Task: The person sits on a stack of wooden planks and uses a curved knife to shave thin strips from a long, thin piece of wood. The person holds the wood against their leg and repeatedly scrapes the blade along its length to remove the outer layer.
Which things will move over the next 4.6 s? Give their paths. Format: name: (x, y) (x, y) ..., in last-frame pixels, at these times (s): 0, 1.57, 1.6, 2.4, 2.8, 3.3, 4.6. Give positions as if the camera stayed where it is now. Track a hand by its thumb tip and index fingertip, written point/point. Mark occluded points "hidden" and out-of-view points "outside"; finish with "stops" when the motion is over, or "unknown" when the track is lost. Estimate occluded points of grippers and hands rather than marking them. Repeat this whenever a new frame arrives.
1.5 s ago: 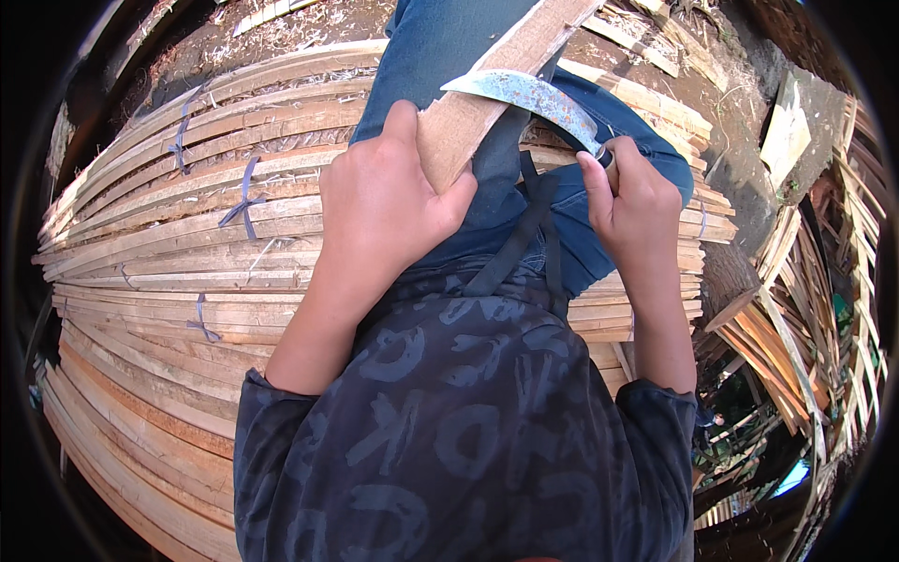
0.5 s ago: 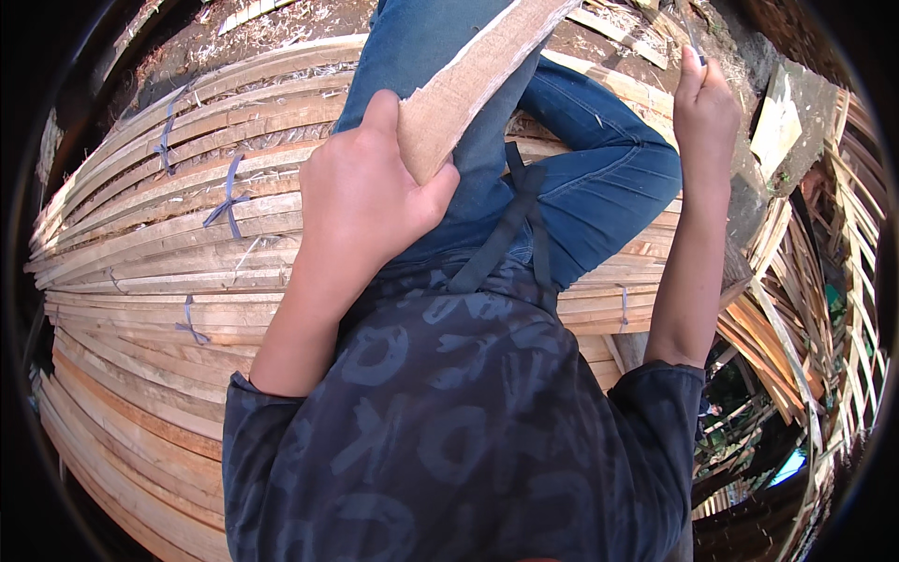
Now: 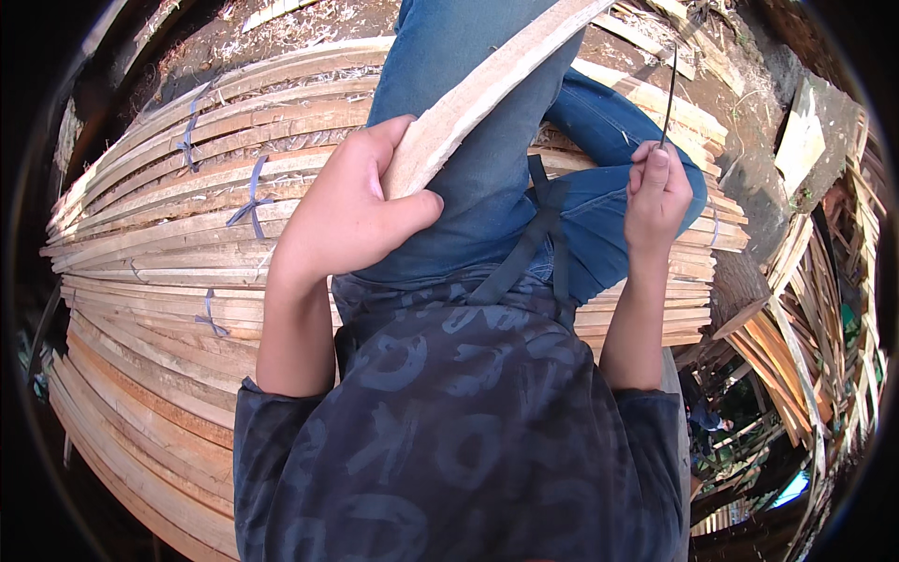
long thin wooden slat: (494, 79) (492, 115) (489, 113) (488, 79) (473, 123) (478, 123) (478, 109)
curved knife with wooden handle: (669, 110) (582, 69) (695, 80) (497, 109) (527, 94) stops
left hand: (433, 202)/(414, 169) (417, 225)/(436, 212) (410, 230)/(430, 216) (392, 237)/(428, 215) (407, 226)/(438, 212) (411, 221)/(441, 210) (428, 228)/(451, 205)
right hand: (652, 143)/(634, 160) (581, 121)/(605, 141) (648, 126)/(659, 145) (536, 165)/(547, 128) (563, 143)/(575, 109) (562, 161)/(576, 123) (562, 162)/(587, 143)

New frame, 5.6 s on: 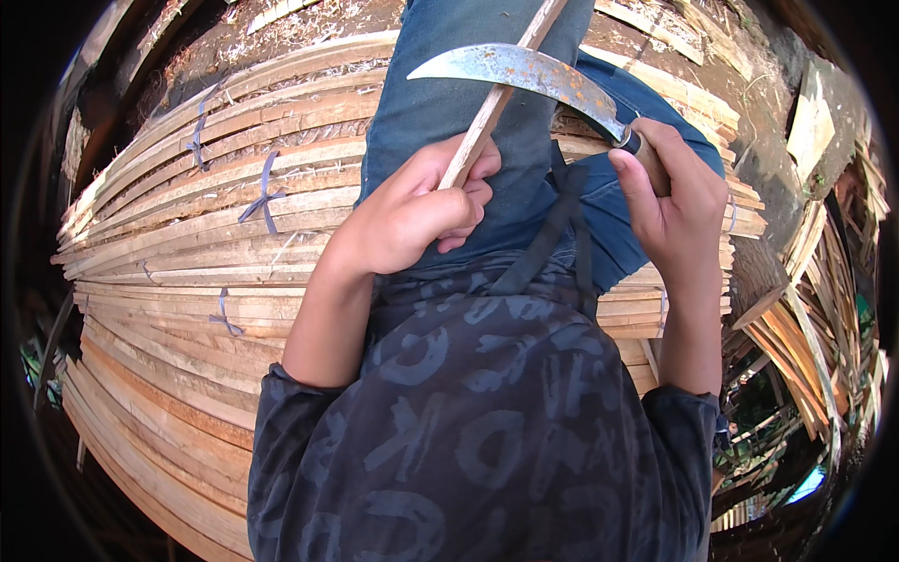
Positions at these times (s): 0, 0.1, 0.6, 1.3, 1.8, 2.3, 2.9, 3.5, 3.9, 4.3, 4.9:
long thin wooden slat: (497, 98) (498, 97) (497, 95) (516, 77) (511, 95) (516, 78) (525, 61) (544, 49) (557, 38) (547, 63) (552, 39)
curved knife with wooden handle: (562, 83) (567, 80) (569, 73) (617, 47) (565, 74) (620, 30) (606, 10) (542, 81) (562, 71) (603, 45) (556, 71)
left hand: (477, 212)/(473, 181) (476, 211)/(471, 181) (476, 204)/(477, 176) (481, 194)/(477, 180) (485, 193)/(481, 181) (480, 190)/(481, 184) (482, 196)/(481, 178) (481, 199)/(482, 185) (486, 204)/(488, 187) stops
right hand: (605, 155)/(633, 129) (613, 145)/(643, 121) (605, 134)/(638, 114) (642, 121)/(671, 116) (617, 120)/(651, 113) (635, 97)/(664, 83) (631, 83)/(660, 73) (594, 125)/(629, 102) (609, 124)/(648, 114) (631, 109)/(661, 97) (610, 116)/(642, 104)

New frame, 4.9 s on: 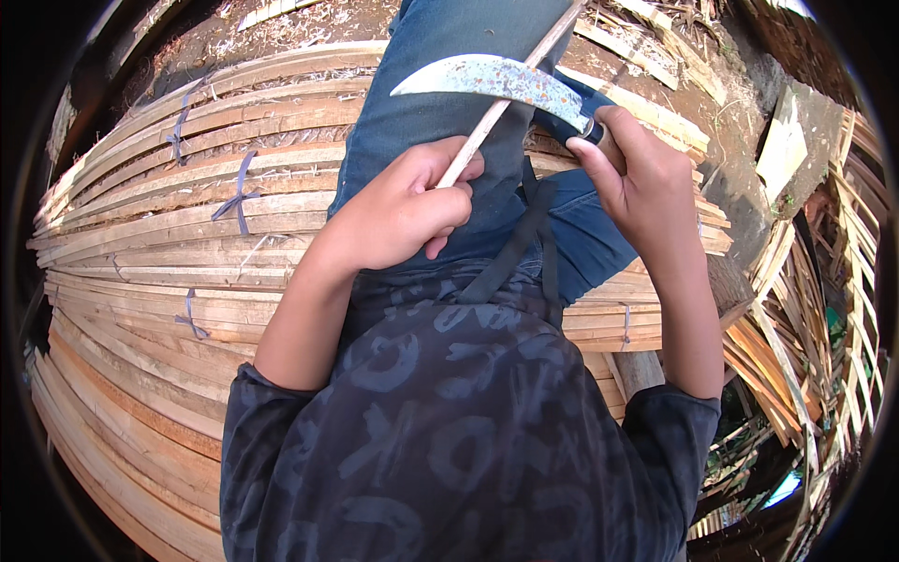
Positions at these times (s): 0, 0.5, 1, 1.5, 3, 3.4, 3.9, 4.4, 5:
long thin wooden slat: (537, 56) (510, 82) (505, 90) (531, 91) (503, 84) (507, 82) (496, 72) (509, 90) (454, 111)
curved knife with wooden handle: (537, 87) (604, 39) (688, 37) (661, 94) (729, 121) (611, 55) (657, 124) (557, 73) (507, 91)
left hand: (462, 205)/(466, 193) (461, 203)/(462, 187) (464, 205)/(460, 185) (491, 209)/(464, 187) (467, 182)/(426, 150) (476, 178)/(430, 148) (458, 158)/(450, 154) (479, 152)/(474, 174) (403, 231)/(442, 187)
right hand: (584, 130)/(615, 121) (603, 107)/(637, 110) (671, 64)/(689, 84) (644, 128)/(626, 142) (713, 153)/(698, 170) (609, 84)/(625, 107) (649, 154)/(630, 175) (569, 128)/(582, 146) (522, 144)/(559, 156)

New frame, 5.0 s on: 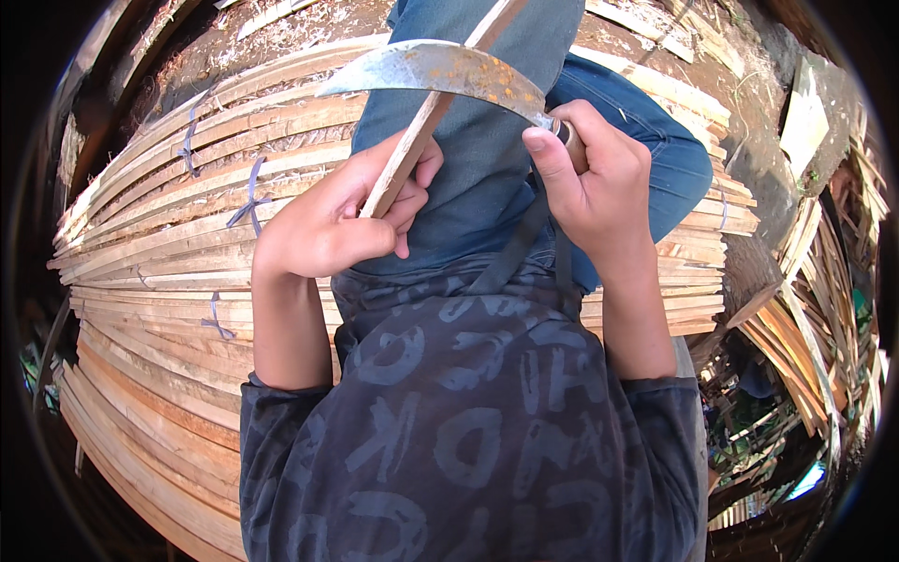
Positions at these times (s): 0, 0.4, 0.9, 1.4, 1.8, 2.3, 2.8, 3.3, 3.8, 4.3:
long thin wooden slat: (435, 107) (427, 107) (433, 104) (459, 79) (459, 82) (469, 75) (462, 82) (479, 60) (483, 51) (468, 73)
curved knife with wooden handle: (492, 79) (489, 83) (484, 73) (562, 15) (563, 4) (722, 52) (571, 59) (639, 52) (631, 46) (544, 63)
left hand: (393, 235)/(432, 186) (397, 197)/(410, 170) (403, 177)/(397, 139) (421, 173)/(415, 128) (419, 171)/(415, 129) (425, 179)/(413, 149) (414, 183)/(400, 170) (413, 190)/(377, 160) (399, 179)/(372, 146) (403, 199)/(381, 162)
right hand: (512, 134)/(556, 142) (509, 131)/(551, 145) (510, 114)/(565, 123) (580, 70)/(629, 98) (585, 41)/(634, 53) (722, 89)/(714, 112) (569, 129)/(595, 104) (634, 119)/(622, 96) (617, 114)/(604, 94) (561, 122)/(577, 118)

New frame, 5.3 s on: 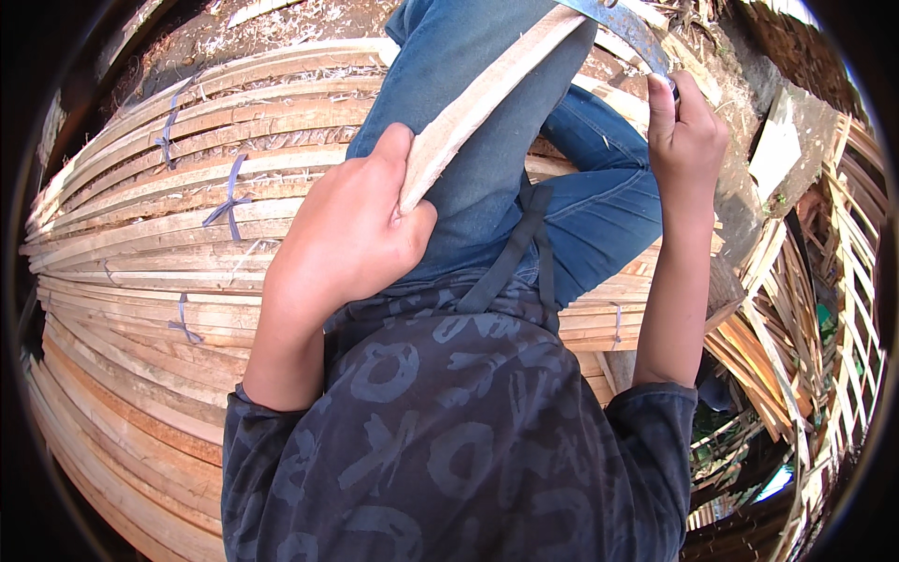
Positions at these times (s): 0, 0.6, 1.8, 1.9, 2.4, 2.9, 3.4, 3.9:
long thin wooden slat: (494, 81) (506, 75) (518, 63) (511, 58) (497, 61) (473, 68) (485, 60) (564, 8)
curved knife with wooden handle: (635, 34) (605, 55) (659, 73) (642, 74) (573, 49) (533, 48) (563, 29) (728, 29)
left hand: (411, 201)/(393, 167) (412, 203)/(396, 163) (397, 202)/(397, 169) (391, 203)/(398, 170) (397, 198)/(402, 174) (389, 191)/(405, 182) (390, 193)/(412, 173) (391, 204)/(418, 180)
right hand: (643, 75)/(661, 89) (603, 105)/(632, 125) (639, 107)/(623, 133) (629, 107)/(612, 133) (578, 90)/(596, 129) (529, 84)/(581, 118) (554, 61)/(607, 93) (731, 61)/(713, 82)

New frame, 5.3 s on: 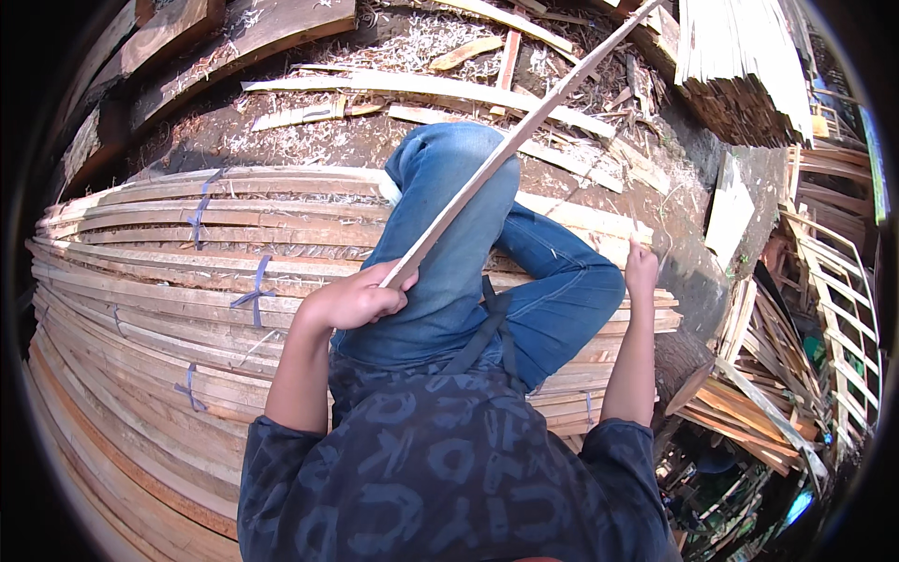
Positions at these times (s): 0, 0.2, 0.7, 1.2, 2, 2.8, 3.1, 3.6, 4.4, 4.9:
long thin wooden slat: (523, 131) (535, 146) (570, 116) (591, 114) (574, 142) (570, 140) (570, 143) (569, 154) (558, 173) (557, 172)
curved knife with wooden handle: (635, 225) (593, 226) (578, 128) (564, 123) (591, 122) (599, 142) (602, 134) (549, 213) (524, 241) (544, 227)
left hand: (393, 304)/(403, 291) (399, 301)/(409, 288) (412, 288)/(420, 278) (419, 254)/(417, 254) (430, 288)/(427, 286) (415, 301)/(419, 290) (412, 302)/(416, 292) (424, 308)/(414, 281) (426, 306)/(405, 272) (431, 301)/(412, 272)
right hand: (633, 234)/(634, 266) (590, 244)/(590, 276) (581, 146)/(593, 169) (569, 150)/(581, 183) (590, 145)/(605, 175) (601, 165)/(615, 187) (597, 150)/(616, 173) (549, 230)/(545, 265) (519, 254)/(556, 269) (542, 242)/(575, 251)

